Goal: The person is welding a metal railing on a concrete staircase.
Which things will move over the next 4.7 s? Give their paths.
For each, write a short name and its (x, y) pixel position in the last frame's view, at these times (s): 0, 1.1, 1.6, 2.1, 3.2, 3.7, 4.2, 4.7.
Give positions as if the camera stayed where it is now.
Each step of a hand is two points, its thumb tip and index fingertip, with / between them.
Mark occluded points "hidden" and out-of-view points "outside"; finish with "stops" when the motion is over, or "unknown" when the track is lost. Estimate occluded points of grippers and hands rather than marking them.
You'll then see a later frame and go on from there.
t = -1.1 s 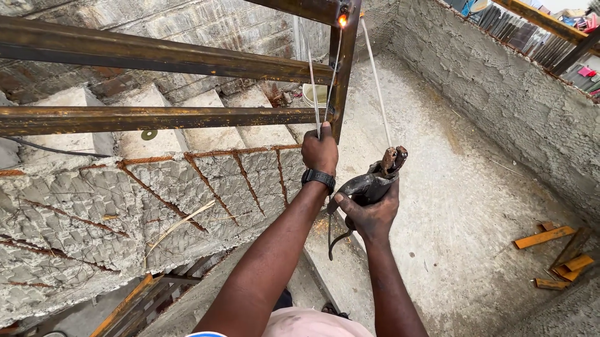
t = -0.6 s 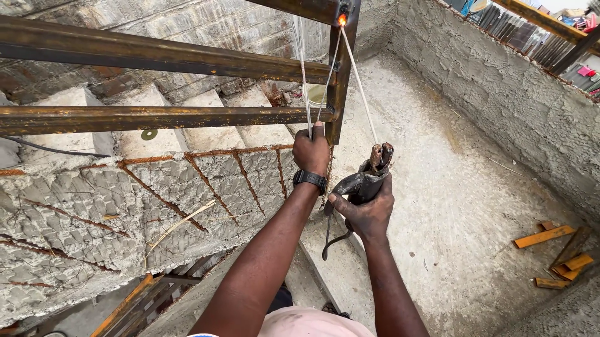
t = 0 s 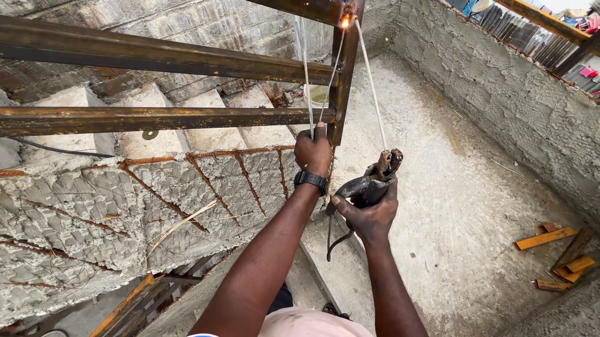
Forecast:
black electrode holder with welding rod: (372, 184) (376, 184) (372, 182) (369, 182) (375, 188) (436, 254) (448, 273) (408, 270)
bunch of thin welding rods: (311, 94) (307, 94) (303, 94) (304, 94) (308, 107) (228, 228) outside (213, 324)
left hand: (320, 123)/(317, 139) (317, 125)/(314, 139) (312, 125)/(308, 136) (313, 126)/(308, 140) (310, 144)/(306, 151) (234, 259)/(231, 264) outside outside
right hand: (333, 196)/(369, 172) (338, 194)/(372, 170) (335, 197)/(368, 173) (333, 197)/(366, 172) (339, 201)/(375, 175) (413, 250)/(438, 237) (438, 263)/(454, 258) (383, 275)/(409, 256)

